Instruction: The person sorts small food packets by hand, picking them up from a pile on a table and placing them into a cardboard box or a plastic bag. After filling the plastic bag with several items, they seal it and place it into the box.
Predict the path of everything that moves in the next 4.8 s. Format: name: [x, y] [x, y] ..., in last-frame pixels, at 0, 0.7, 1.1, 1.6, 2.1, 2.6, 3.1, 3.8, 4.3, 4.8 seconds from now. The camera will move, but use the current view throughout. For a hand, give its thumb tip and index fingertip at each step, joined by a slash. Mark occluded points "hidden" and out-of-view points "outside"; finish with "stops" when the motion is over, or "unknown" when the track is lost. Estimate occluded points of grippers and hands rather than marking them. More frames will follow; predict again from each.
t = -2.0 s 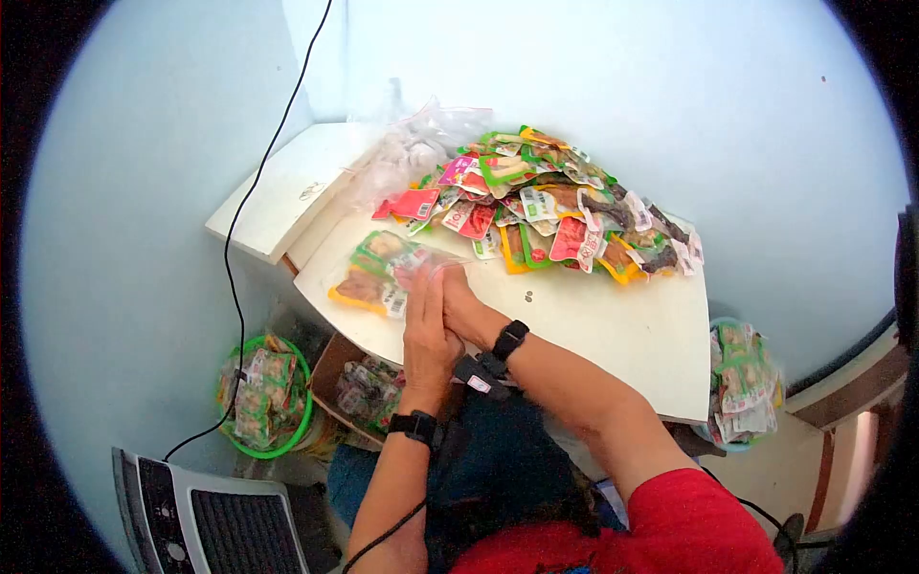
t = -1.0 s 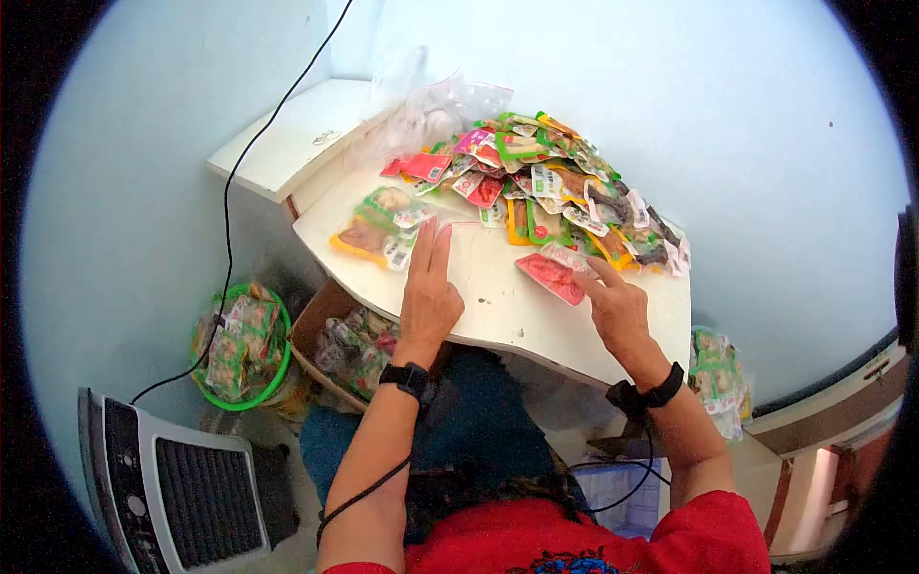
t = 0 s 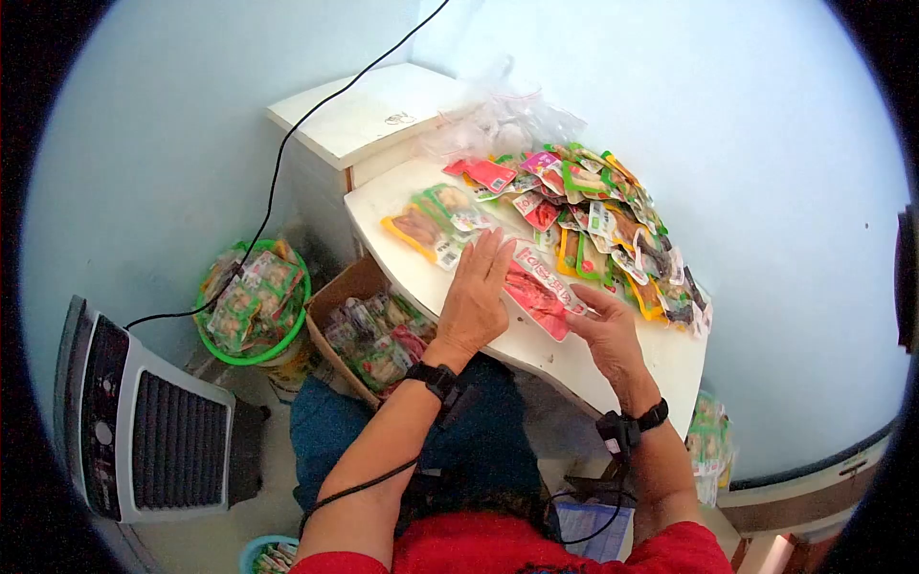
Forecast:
clear zip bag with snack packets: [448, 227] [445, 230] [446, 227] [448, 227] [470, 228] [483, 234] [483, 233] [565, 238] [570, 238] [581, 241]
red snack packet: [541, 291] [449, 234] [431, 230] [427, 228] [457, 229] [478, 237] [480, 235] [581, 260] [588, 253] [603, 253]
left hand: [495, 287]/[510, 241] [499, 292]/[514, 242] [500, 287]/[509, 235] [496, 295]/[512, 240] [498, 292]/[516, 248] [481, 314]/[484, 296] [467, 296]/[472, 288] [492, 179]/[495, 174] [492, 195]/[492, 164] [552, 205]/[533, 175]
right hand: [567, 316]/[571, 287] [494, 257]/[490, 244] [484, 237]/[474, 234] [473, 248]/[464, 239] [531, 243]/[545, 240] [542, 232]/[530, 230] [526, 249]/[523, 239] [621, 184]/[609, 186] [624, 183]/[608, 196] [629, 182]/[611, 193]

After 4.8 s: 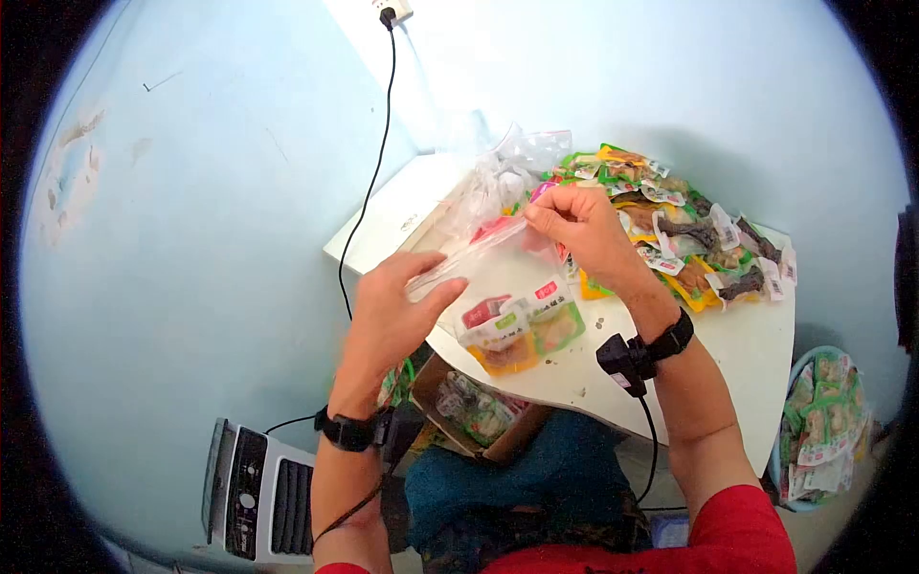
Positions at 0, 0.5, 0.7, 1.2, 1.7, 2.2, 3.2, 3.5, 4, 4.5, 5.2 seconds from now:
clear zip bag with snack packets: [503, 294] [511, 296] [511, 301] [514, 300] [519, 302] [503, 299] [504, 301] [489, 301] [485, 296] [486, 318] [495, 329]
red snack packet: [487, 311] [487, 313] [486, 313] [490, 312] [490, 311] [484, 315] [472, 319] [459, 326] [468, 345] [475, 362] hidden
left hand: [451, 282]/[437, 260] [475, 249]/[471, 246] [477, 254]/[474, 256] [479, 251]/[472, 263] [492, 257]/[483, 247] [430, 274]/[428, 275] [465, 258]/[457, 258] [453, 258]/[445, 259] [448, 266]/[443, 266] [457, 281]/[456, 288] [478, 315]/[477, 313]
right hand: [527, 211]/[525, 229] [522, 220]/[523, 231] [512, 239]/[515, 242] [511, 233]/[511, 240] [509, 235]/[511, 243] [519, 223]/[519, 233] [516, 222]/[519, 228] [507, 292]/[491, 252] [501, 305]/[484, 269] [518, 350]/[497, 333] [525, 340]/[494, 296]

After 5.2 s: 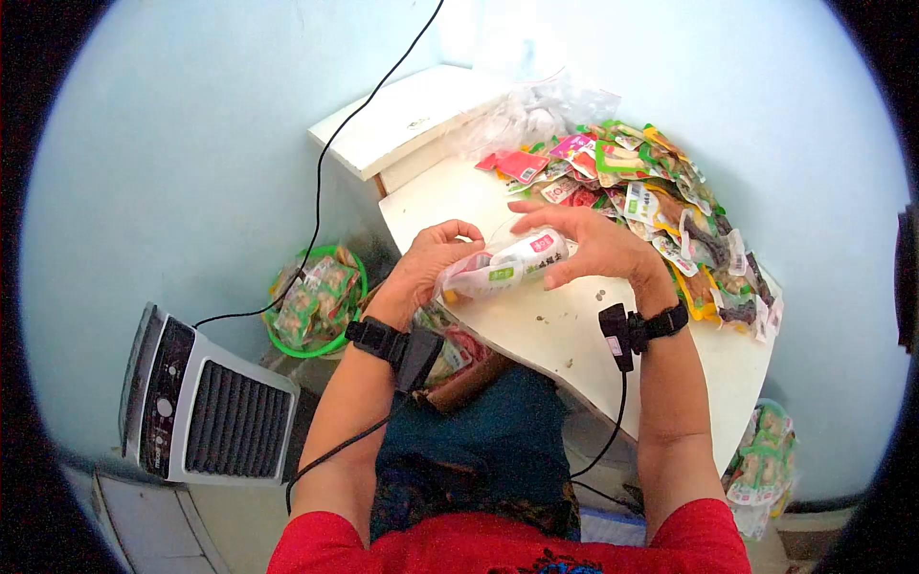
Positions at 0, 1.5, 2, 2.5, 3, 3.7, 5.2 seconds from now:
clear zip bag with snack packets: [503, 267] [383, 339] [432, 300] [458, 277] [465, 270] [458, 273] hidden
left hand: [483, 245]/[482, 242] [376, 330]/[381, 321] [435, 298]/[438, 290] [465, 273]/[474, 272] [476, 266]/[478, 271] [462, 273]/[444, 275] [408, 213]/[406, 200]
right hand: [543, 290]/[517, 229] [476, 298]/[483, 249] [475, 299]/[475, 248] [466, 299]/[473, 247] [466, 298]/[475, 247] stops

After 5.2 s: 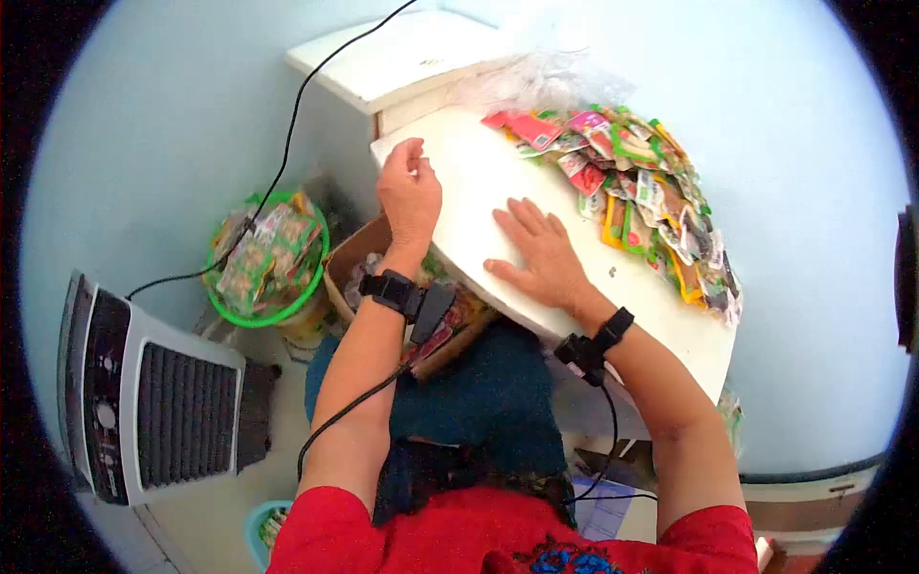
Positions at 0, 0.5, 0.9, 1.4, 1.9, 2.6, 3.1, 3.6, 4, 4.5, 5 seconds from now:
empty clear zip bag: hidden hidden [518, 84] [519, 81] [529, 161] [552, 182] [524, 228] [526, 227] [530, 225] [526, 219] [506, 197]
left hand: [421, 160]/[419, 145] [442, 158]/[442, 144] [441, 160]/[441, 146] [441, 158]/[442, 146] [438, 157]/[441, 151] [478, 163]/[483, 184] [448, 206]/[445, 219] [436, 187]/[425, 234] [450, 169]/[442, 192] [452, 178]/[431, 176] [429, 142]/[416, 146]
right hand: [490, 267]/[504, 213] [508, 192]/[513, 186] [496, 107]/[496, 93] [507, 95]/[506, 93] [616, 155]/[599, 155] [605, 190]/[590, 185] [600, 192]/[586, 195] [610, 198]/[584, 185] [604, 207]/[580, 198] [605, 202]/[592, 187] [589, 213]/[574, 186]

